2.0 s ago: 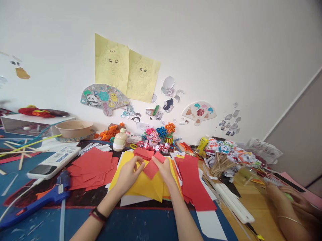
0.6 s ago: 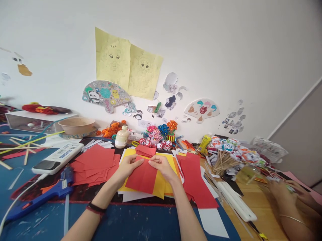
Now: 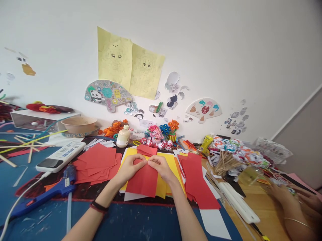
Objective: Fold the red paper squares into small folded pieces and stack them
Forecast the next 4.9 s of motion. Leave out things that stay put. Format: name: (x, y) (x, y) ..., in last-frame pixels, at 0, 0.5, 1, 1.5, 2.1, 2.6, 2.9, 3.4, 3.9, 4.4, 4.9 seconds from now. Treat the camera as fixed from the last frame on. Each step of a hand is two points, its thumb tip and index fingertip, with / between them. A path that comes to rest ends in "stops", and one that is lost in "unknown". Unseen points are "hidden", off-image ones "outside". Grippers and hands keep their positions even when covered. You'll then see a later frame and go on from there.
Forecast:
red paper square: (144, 179) (144, 176) (144, 175) (146, 166) (142, 163) (142, 160) (146, 158) (134, 151) (145, 159) (146, 158) (143, 153)
left hand: (147, 160)/(147, 163) (146, 158)/(146, 160) (143, 160)/(142, 162) (142, 158)/(141, 158) (138, 155)/(138, 158) (143, 159)/(142, 161) (145, 161)/(143, 162) (138, 158)/(135, 162) (142, 160)/(140, 166) stops
right hand: (148, 162)/(147, 165) (150, 159)/(148, 161) (150, 162)/(151, 164) (152, 161)/(150, 158) (155, 158)/(153, 156) (152, 160)/(151, 162) (152, 161)/(150, 161) (154, 161)/(154, 162) (147, 162)/(144, 169) (146, 165)/(148, 170) (147, 161)/(147, 160)

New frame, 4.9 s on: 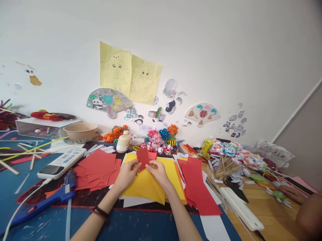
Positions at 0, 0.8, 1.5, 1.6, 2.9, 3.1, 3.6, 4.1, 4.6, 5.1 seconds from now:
red paper square: hidden (95, 160) (148, 156) (149, 156) (138, 169) (137, 170) (138, 171) (140, 173) (144, 170) (146, 166)
left hand: (142, 163)/(138, 171) (113, 166)/(111, 165) (144, 166)/(150, 162) (145, 166)/(150, 163) (142, 160)/(142, 161) (142, 160)/(141, 162) (142, 160)/(142, 162) (138, 157)/(138, 163) (141, 160)/(139, 168) (142, 161)/(140, 169)
right hand: (146, 166)/(146, 165) (159, 156)/(161, 158) (162, 151)/(147, 150) (163, 150)/(149, 149) (145, 159)/(144, 162) (145, 159)/(145, 160) (146, 160)/(145, 164) (147, 161)/(147, 164) (150, 159)/(151, 162) (153, 157)/(152, 160)

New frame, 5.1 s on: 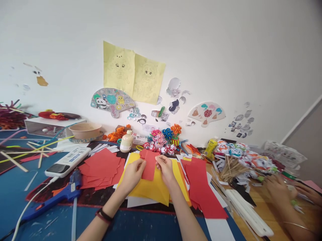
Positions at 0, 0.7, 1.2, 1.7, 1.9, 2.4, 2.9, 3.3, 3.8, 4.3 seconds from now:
red paper square: (149, 167) (149, 168) (150, 183) (160, 167) (153, 165) (147, 185) (151, 172) (154, 163) (149, 160) (151, 163)
left hand: (146, 161)/(144, 169) (143, 164)/(142, 171) (148, 170)/(145, 176) (146, 168)/(143, 173) (145, 162)/(144, 168) (146, 167)/(145, 173) unknown
right hand: (156, 158)/(156, 161) (157, 159)/(155, 157) (149, 166)/(151, 169) (165, 156)/(166, 161) (161, 156)/(161, 159) (147, 169)/(146, 172) (146, 172)/(145, 176) (151, 161)/(149, 157) (155, 160)/(151, 159) (152, 162)/(150, 158)

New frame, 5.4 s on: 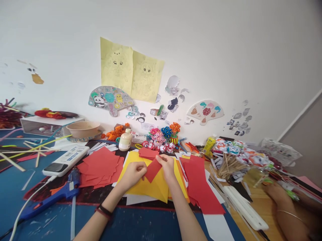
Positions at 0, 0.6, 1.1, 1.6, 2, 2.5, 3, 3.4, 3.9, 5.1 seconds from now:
red paper square: (153, 169) (154, 171) (153, 165) (152, 180) (142, 169) (147, 158) (150, 160) (150, 165) (149, 174) (147, 180)
left hand: (145, 170)/(145, 175) (145, 171)/(145, 176) (146, 163)/(145, 168) (147, 164)/(144, 172) (138, 156)/(138, 161) (140, 157)/(137, 157) (150, 166)/(149, 159) (147, 162)/(148, 162) unknown
right hand: (157, 156)/(156, 160) (154, 159)/(157, 161) (159, 157)/(162, 160) (149, 165)/(149, 170) (150, 168)/(150, 173) (149, 165)/(149, 154) (152, 162)/(151, 158) (153, 162)/(151, 157) (153, 163)/(152, 163) (150, 163)/(148, 165)

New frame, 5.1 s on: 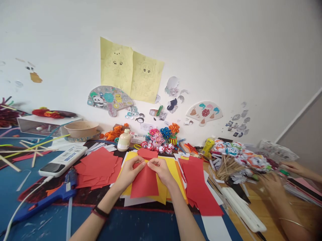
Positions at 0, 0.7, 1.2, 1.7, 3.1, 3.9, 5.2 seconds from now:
red paper square: (145, 181) (144, 175) (145, 171) (146, 166) (139, 154) (146, 163) (147, 154)
left hand: (145, 162)/(145, 165) (141, 163)/(140, 166) (141, 163)/(138, 167) (142, 163)/(139, 168) (137, 157)/(138, 162) (142, 165)/(140, 171) (113, 164)/(113, 167)
right hand: (148, 163)/(147, 166) (149, 164)/(150, 168) (152, 164)/(150, 162) (151, 164)/(149, 160) (152, 163)/(151, 168) (145, 169)/(148, 175) (158, 155)/(158, 154)

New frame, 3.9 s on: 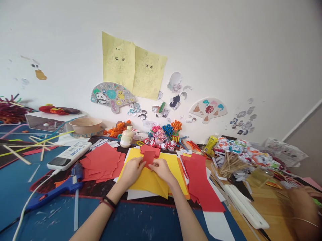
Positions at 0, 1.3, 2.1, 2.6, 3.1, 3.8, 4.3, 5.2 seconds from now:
red paper square: (148, 159) (149, 150) (150, 150) (150, 149) hidden hidden hidden hidden
red paper square: hidden (102, 156) (152, 156) (142, 160) (142, 159) (144, 163) (143, 164) (143, 168)
left hand: (145, 161)/(142, 167) (116, 159)/(117, 162) (148, 161)/(151, 156) (143, 155)/(136, 142) (142, 152)/(144, 151) (144, 154)/(145, 156) (144, 155)/(146, 154) (143, 153)/(144, 154)
right hand: (148, 164)/(151, 170) (160, 151)/(161, 150) (163, 147)/(153, 145) (146, 160)/(146, 153) (146, 158)/(147, 152) (150, 154)/(150, 156) (151, 154)/(150, 157) (151, 155)/(150, 160)

